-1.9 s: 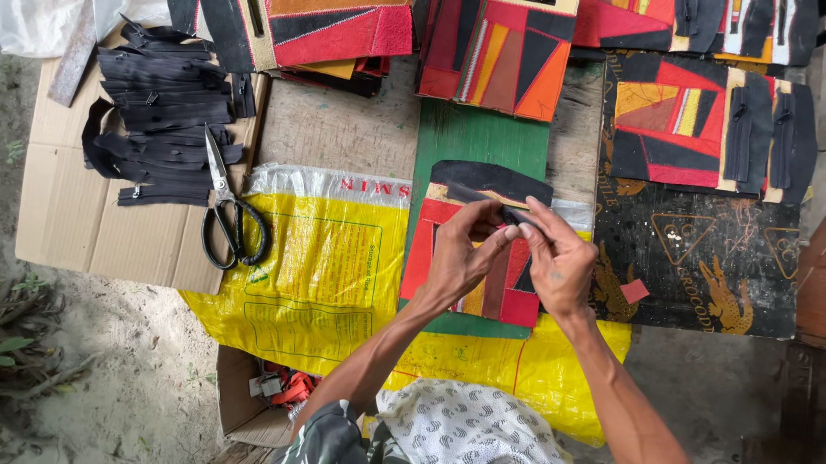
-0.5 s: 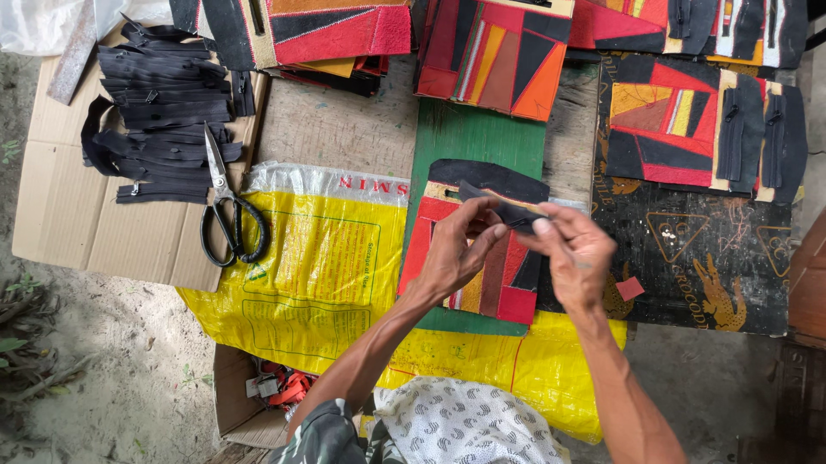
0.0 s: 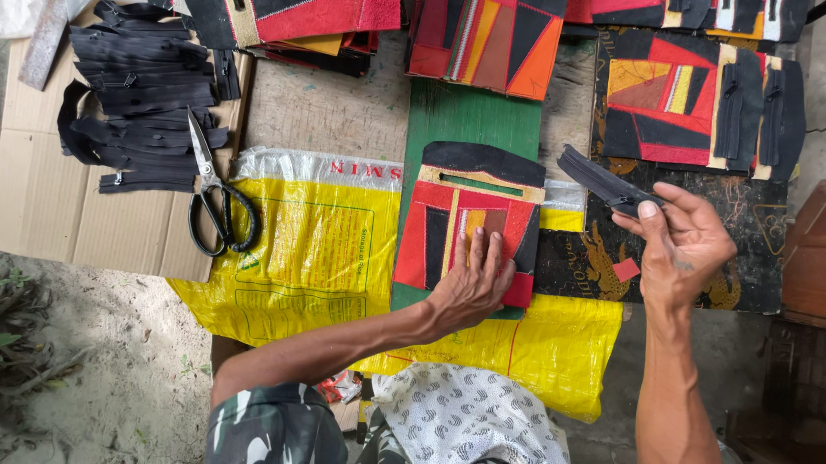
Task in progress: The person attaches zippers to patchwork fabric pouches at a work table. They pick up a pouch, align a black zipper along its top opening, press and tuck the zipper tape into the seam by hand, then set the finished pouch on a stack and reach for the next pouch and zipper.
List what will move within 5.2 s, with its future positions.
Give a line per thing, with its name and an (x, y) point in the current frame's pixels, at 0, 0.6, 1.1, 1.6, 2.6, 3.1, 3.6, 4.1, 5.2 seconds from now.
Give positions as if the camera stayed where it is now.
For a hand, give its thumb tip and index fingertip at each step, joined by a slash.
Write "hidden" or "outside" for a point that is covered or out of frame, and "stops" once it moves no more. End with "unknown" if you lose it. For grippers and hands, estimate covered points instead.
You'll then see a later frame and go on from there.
red patchwork pouch panel with black flap: (470, 226) (243, 219) (225, 216) (239, 210) (268, 221) (442, 291) (433, 291) (442, 249) (439, 227)
black zipper: (609, 183) (440, 219) (421, 211) (431, 208) (444, 205) stops
left hand: (498, 289)/(503, 253) (158, 336)/(154, 317) (97, 284)/(100, 266) (126, 283)/(130, 265) (161, 275)/(167, 253) (359, 303)/(365, 277) (384, 255)/(376, 260) (401, 213)/(390, 214) (398, 185)/(388, 184)
right hand: (649, 201)/(658, 185) (470, 228)/(472, 211) (427, 206)/(421, 195) (435, 206)/(437, 196) (462, 200)/(468, 188) (480, 278)/(479, 247) (484, 254)/(492, 233) (495, 205)/(506, 182) (481, 174)/(496, 157)

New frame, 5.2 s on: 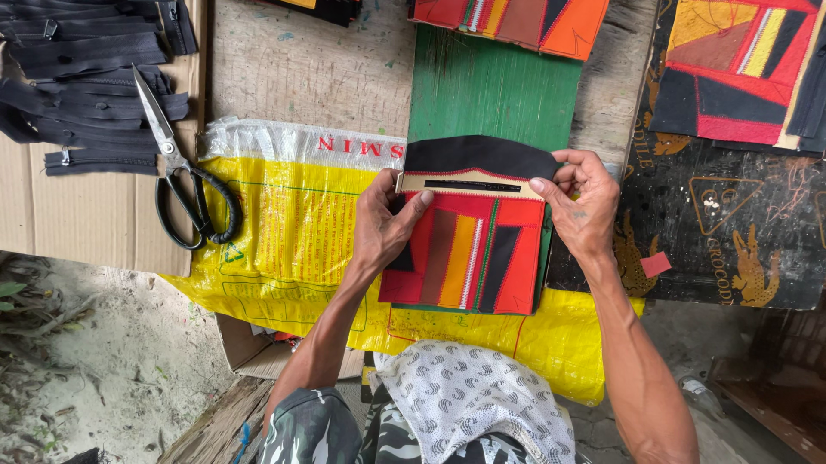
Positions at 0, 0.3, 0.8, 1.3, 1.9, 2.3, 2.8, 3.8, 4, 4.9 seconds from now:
red patchwork pouch panel with black flap: (470, 226) (470, 225) (468, 226) (474, 217) (471, 210) (470, 204) (469, 207) (469, 205) (477, 206) (471, 212)
left hand: (431, 194)/(418, 189) (431, 193)/(416, 190) (428, 194)/(415, 190) (427, 175)/(413, 187) (433, 166)/(399, 182) (432, 162)/(411, 171) (418, 161)/(413, 181) (399, 158)/(407, 151) (402, 163)/(413, 149) (408, 160)/(400, 134)
right hand: (533, 179)/(554, 157) (533, 179)/(553, 158) (527, 182)/(549, 155) (516, 183)/(523, 175) (514, 179)/(521, 167) (513, 174)/(520, 162) (511, 179)/(512, 167) (503, 177)/(508, 163) (514, 178)/(519, 165) (510, 186)/(499, 165)

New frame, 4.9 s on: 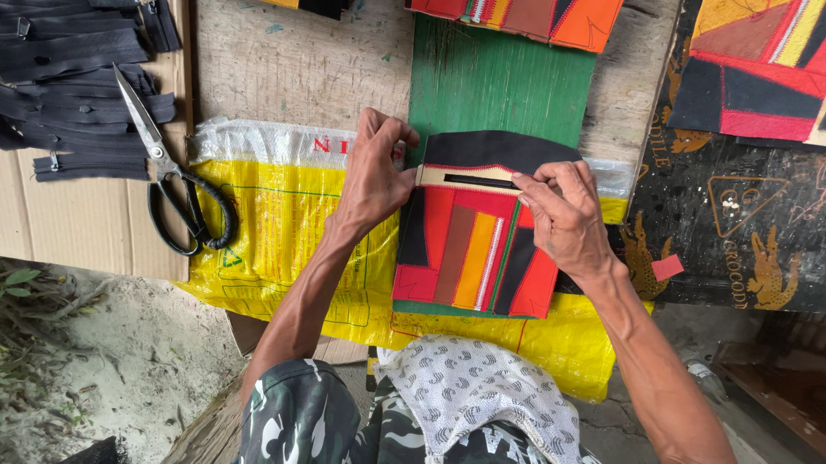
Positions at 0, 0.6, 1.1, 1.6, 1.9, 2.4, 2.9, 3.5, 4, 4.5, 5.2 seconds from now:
red patchwork pouch panel with black flap: (485, 224) (486, 224) (485, 224) (490, 225) (490, 225) (494, 223) (507, 226) (566, 236) (648, 263) outside outside
black zipper: (490, 182) (492, 182) (492, 182) (490, 183) (489, 182) (475, 178) (475, 180) hidden hidden outside outside
left hand: (419, 169)/(409, 143) (428, 170)/(422, 135) (425, 167)/(419, 130) (420, 167)/(420, 122) (422, 169)/(420, 121) (423, 168)/(426, 118) (435, 169)/(440, 123) (502, 194)/(520, 165) (606, 231)/(642, 207) outside outside
right hand: (526, 197)/(515, 175) (527, 195)/(521, 175) (526, 196)/(516, 175) (505, 197)/(495, 178) (505, 197)/(492, 178) (486, 187)/(480, 173) (478, 191)/(482, 175) (529, 198)/(536, 183) (658, 222)/(660, 212) outside outside

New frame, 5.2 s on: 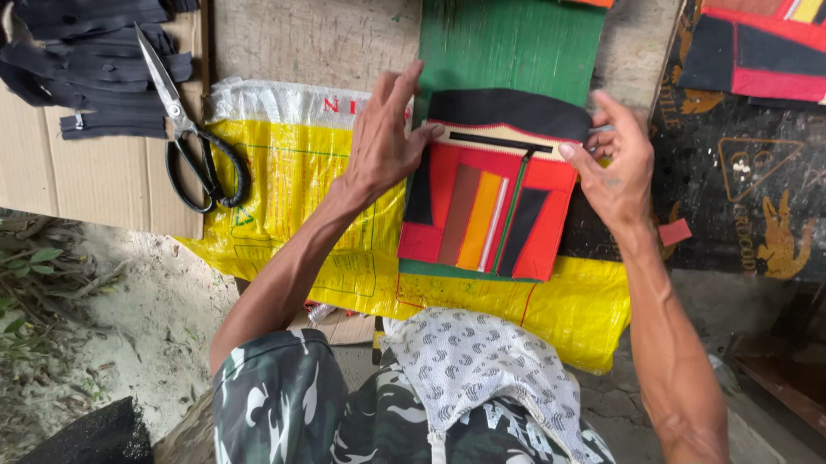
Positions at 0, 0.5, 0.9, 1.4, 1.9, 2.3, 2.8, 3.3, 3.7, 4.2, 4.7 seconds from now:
red patchwork pouch panel with black flap: (492, 184) (382, 203) (355, 125) (406, 94) (402, 73) (398, 69) (425, 69) (448, 84) (436, 76) (440, 87) (450, 97)
black zipper: (501, 143) (387, 174) (351, 173) (410, 148) (398, 122) (390, 117) (421, 126) (467, 130) (436, 128) (444, 134) (451, 141)
left hand: (434, 135)/(423, 83) (330, 153)/(310, 111) (281, 191)/(291, 172) (403, 157)/(407, 124) (367, 128)/(369, 106) (343, 110)/(335, 98) (374, 123)/(367, 86) (446, 143)/(462, 111) (386, 132)/(382, 118) (390, 162)/(393, 129) (446, 208)/(429, 166)
right hand: (559, 149)/(583, 108) (451, 181)/(479, 138) (449, 230)/(428, 208) (416, 156)/(413, 143) (424, 136)/(426, 120) (436, 139)/(437, 125) (471, 127)/(469, 113) (481, 136)/(482, 122) (490, 134)/(493, 122) (507, 139)/(506, 122) (501, 174)/(493, 145)

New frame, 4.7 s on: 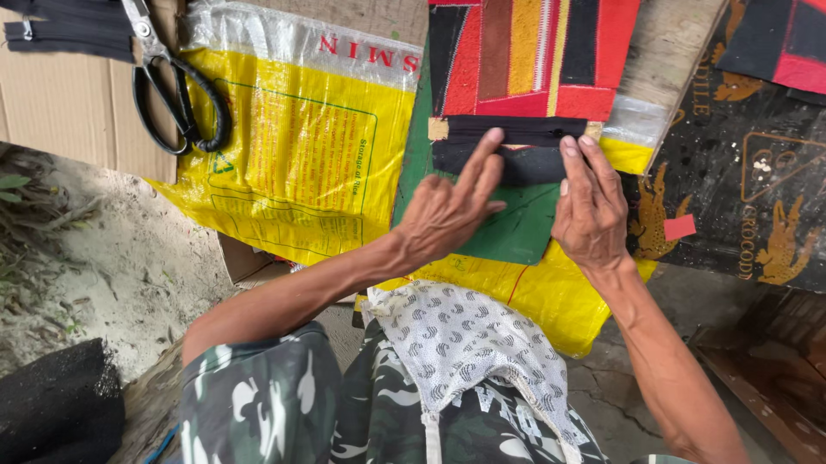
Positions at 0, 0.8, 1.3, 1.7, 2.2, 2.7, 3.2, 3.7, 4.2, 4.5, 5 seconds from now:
red patchwork pouch panel with black flap: (524, 80) (535, 66) (536, 61) (517, 56) (525, 55) (534, 55) (536, 52) (539, 55) (548, 62) (543, 59) (552, 49)
black zipper: (516, 131) (534, 123) (512, 113) (506, 110) (519, 115) (524, 118) (531, 110) (526, 116) (521, 121) (532, 121) (539, 123)
left hand: (496, 204)/(484, 156) (521, 179)/(518, 134) (552, 194)/(546, 134) (486, 186)/(464, 131) (476, 205)/(465, 134) (484, 209)/(486, 160) (498, 190)/(488, 152) (467, 177)/(454, 141) (578, 188)/(569, 136) (499, 188)/(481, 142) (456, 92)/(445, 51)
right hand: (570, 177)/(571, 145) (597, 147)/(613, 110) (597, 143)/(602, 99) (585, 145)/(589, 100) (593, 165)/(582, 115) (602, 175)/(578, 130) (611, 167)/(597, 120) (614, 170)/(595, 125) (604, 160)/(597, 135) (615, 165)/(598, 128) (684, 80)/(678, 62)

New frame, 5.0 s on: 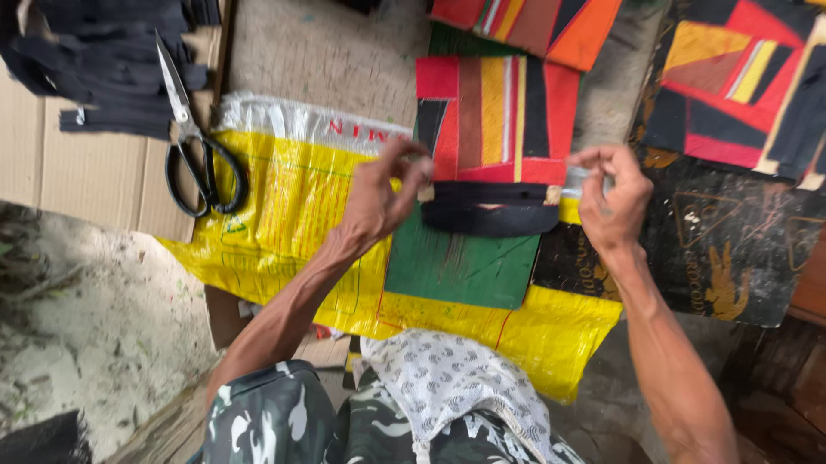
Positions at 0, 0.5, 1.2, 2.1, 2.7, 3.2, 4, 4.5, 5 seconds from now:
red patchwork pouch panel with black flap: (494, 144) (511, 172) outside outside stops
black zipper: (490, 193) (499, 221) outside outside outside outside hidden hidden hidden
black zipper: (798, 106) (798, 106) (798, 106) (798, 106) outside outside (546, 146) (500, 164) (503, 161)
left hand: (429, 173)/(420, 145) (455, 118)/(438, 67) outside (544, 114)/(552, 92) (698, 150)/(732, 125) (702, 150)/(735, 119) (571, 140)/(571, 126) (521, 463)/(443, 392) (470, 427)/(420, 362)
right hand: (589, 164)/(582, 152) (581, 143)/(595, 112) (622, 48)/outside (757, 143)/(757, 134) outside outside (588, 207)/(578, 178) (542, 199)/(537, 181) (544, 198)/(541, 178)

